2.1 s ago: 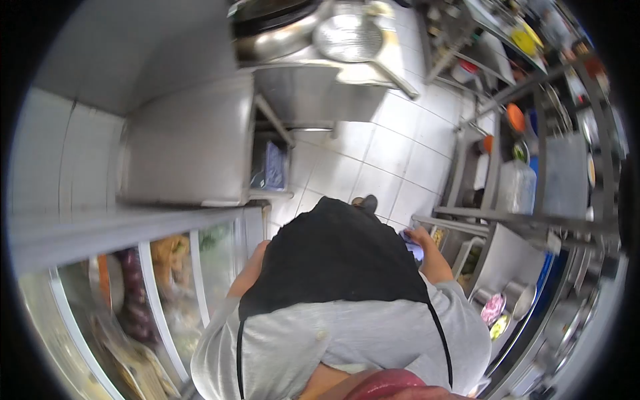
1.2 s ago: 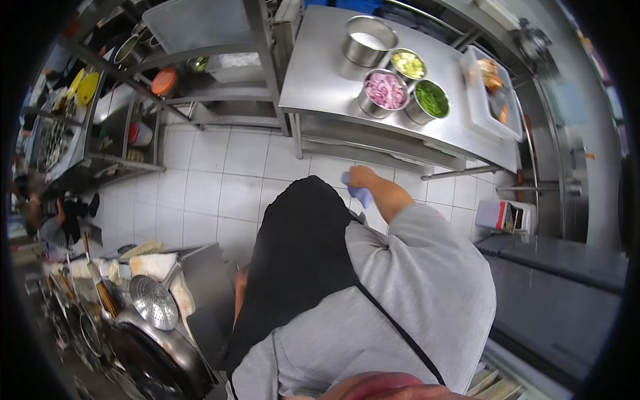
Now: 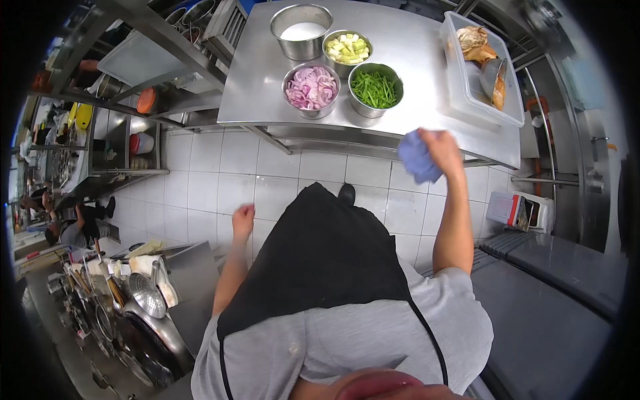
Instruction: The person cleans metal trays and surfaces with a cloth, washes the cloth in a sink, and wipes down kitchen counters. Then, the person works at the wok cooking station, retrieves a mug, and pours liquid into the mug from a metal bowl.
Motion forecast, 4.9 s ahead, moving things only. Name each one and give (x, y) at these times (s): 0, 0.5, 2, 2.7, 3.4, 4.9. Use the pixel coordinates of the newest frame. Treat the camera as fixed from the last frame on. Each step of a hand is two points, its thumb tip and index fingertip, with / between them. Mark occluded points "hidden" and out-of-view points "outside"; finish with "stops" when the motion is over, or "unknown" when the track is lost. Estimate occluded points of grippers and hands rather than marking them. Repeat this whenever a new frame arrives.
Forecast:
blue cloth: (418, 157) (441, 90) (387, 98) (340, 87) (320, 110) hidden
steel bowl of sliced red onion: (311, 90) (324, 85) (258, 74) stops
steel bowl of chopped green vegetables: (375, 90) (374, 88) (305, 79) stops
left hand: (252, 207)/(252, 209) (336, 98)/(320, 56) (268, 154)/(267, 144) (251, 251)/(250, 250) (215, 210)/(216, 205) (139, 242)/(148, 249)
right hand: (421, 131)/(428, 143) (391, 74)/(386, 54) (385, 114)/(386, 97) (339, 99)/(341, 76) (341, 112)/(346, 82) (152, 138)/(157, 136)

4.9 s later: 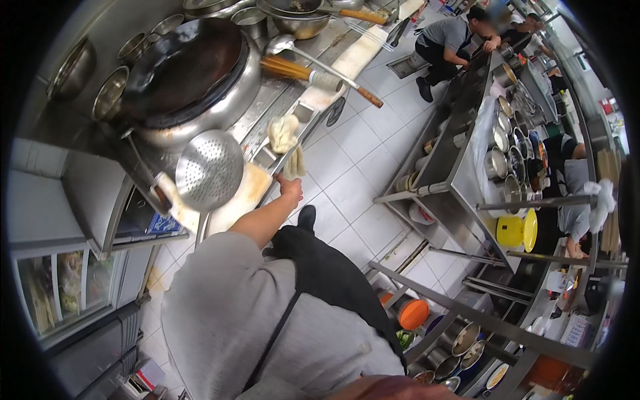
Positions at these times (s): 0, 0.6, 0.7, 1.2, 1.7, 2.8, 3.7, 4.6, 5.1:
pale yellow hand towel: (293, 164) (312, 168) (309, 163) (312, 177) (309, 167) (316, 163) (308, 165) (318, 166) (306, 173)
left hand: (301, 179)/(287, 176) (317, 156)/(324, 160) (318, 156)/(325, 157) (310, 161)/(317, 157) (306, 159)/(314, 157) (332, 157)/(338, 155) (296, 156)/(308, 156) (323, 161)/(331, 159) (311, 165)/(313, 161)
right hand: (373, 296)/(369, 300) (325, 165)/(323, 160) (324, 161)/(321, 157) (309, 149)/(312, 158) (317, 186)/(305, 171) (314, 140)/(308, 147) (306, 166)/(301, 164) (321, 178)/(319, 166) (316, 188)/(310, 182)

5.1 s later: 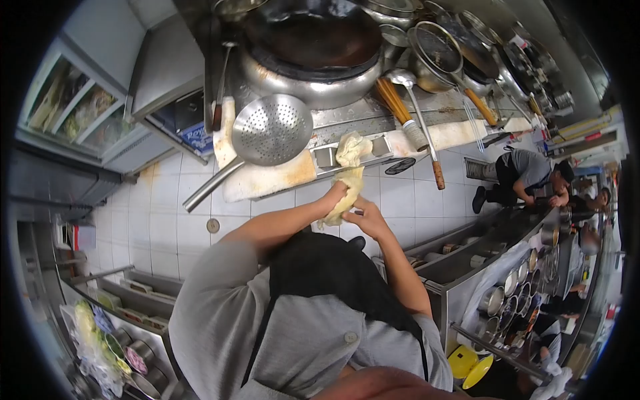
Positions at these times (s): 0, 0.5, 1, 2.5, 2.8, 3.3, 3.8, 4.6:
pale yellow hand towel: (345, 195) (344, 179) (344, 179) hidden hidden hidden hidden hidden
fine mesh skimmer: hidden hidden hidden hidden (552, 107) outside outside outside
left hand: (355, 192)/(358, 191) (267, 231)/(263, 226) (316, 205)/(305, 210) (313, 202)/(310, 204) (306, 204)/(305, 210) (295, 219)/(296, 223) (314, 240)/(315, 242) (298, 221)/(298, 224)
right hand: (347, 214)/(346, 205) (384, 302)/(385, 303) (428, 220)/(422, 223) (468, 179)/(468, 181) (520, 149)/(521, 149) (444, 13)/(442, 7) (418, 4)/(418, 6) outside

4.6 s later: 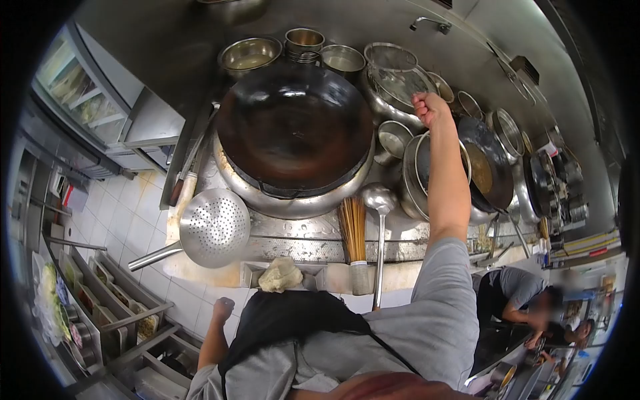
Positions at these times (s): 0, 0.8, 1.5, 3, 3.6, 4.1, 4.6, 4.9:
fine mesh skimmer: (391, 57) (384, 18) (404, 83) (409, 32) (406, 84) (405, 73) (396, 37) (388, 12)
left hand: (232, 302)/(232, 304) (240, 309)/(241, 311) (234, 319)/(236, 322) (236, 303)/(238, 305) (233, 319)/(235, 321) (230, 283)/(230, 289) (235, 312)/(237, 315) (240, 309)/(241, 311)
right hand: (415, 95)/(415, 93) (431, 68)/(433, 59) (422, 109)/(423, 111) (446, 78)/(447, 70) (430, 107)/(429, 109) (425, 112)/(423, 110) (402, 18)/(403, 11) (426, 47)/(428, 44)

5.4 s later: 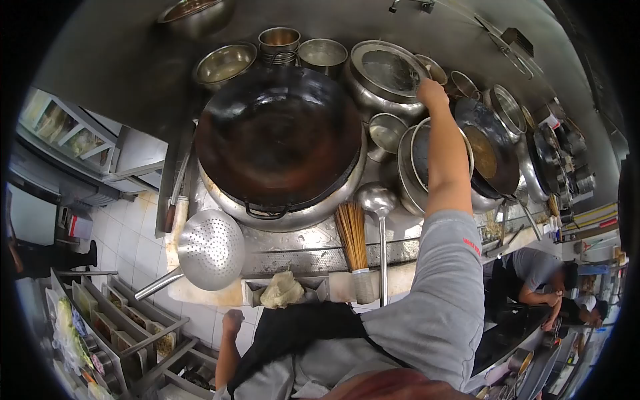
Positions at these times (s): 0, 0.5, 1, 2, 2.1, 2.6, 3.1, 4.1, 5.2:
fine mesh skimmer: (388, 70) (390, 68) (419, 46) (364, 21) outside outside (388, 69) (419, 56) (375, 42)
right hand: (427, 88)/(426, 90) (422, 107)/(421, 105) (448, 92)/(446, 90) (405, 66)/(401, 63) (396, 35)/(392, 29) (390, 16)/(393, 15) (424, 91)/(424, 89) (453, 110)/(450, 105) (415, 86)/(414, 87)

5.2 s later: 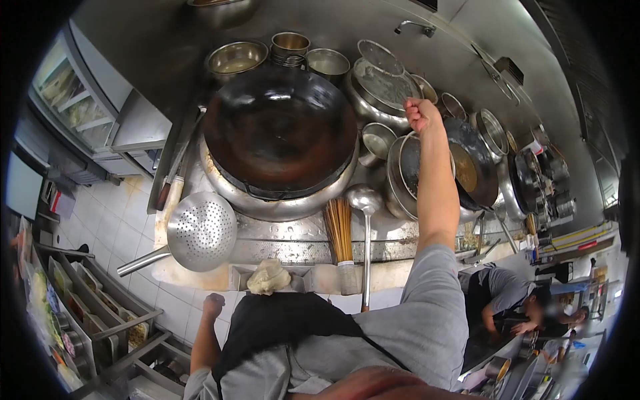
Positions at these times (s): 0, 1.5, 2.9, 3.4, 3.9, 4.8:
fine mesh skimmer: (381, 57) (399, 90) (383, 80) (382, 47) outside (390, 85)
left hand: (222, 300)/(222, 302) (228, 317)/(229, 319) (230, 313)/(230, 317) (256, 320)/(266, 308) (251, 326)/(257, 315) (233, 331)/(234, 329)
right hand: (410, 99)/(409, 99) (406, 112)/(407, 114) (405, 116)/(404, 117) (416, 95)/(414, 94) (375, 27)/(380, 19) (420, 100)/(422, 100)

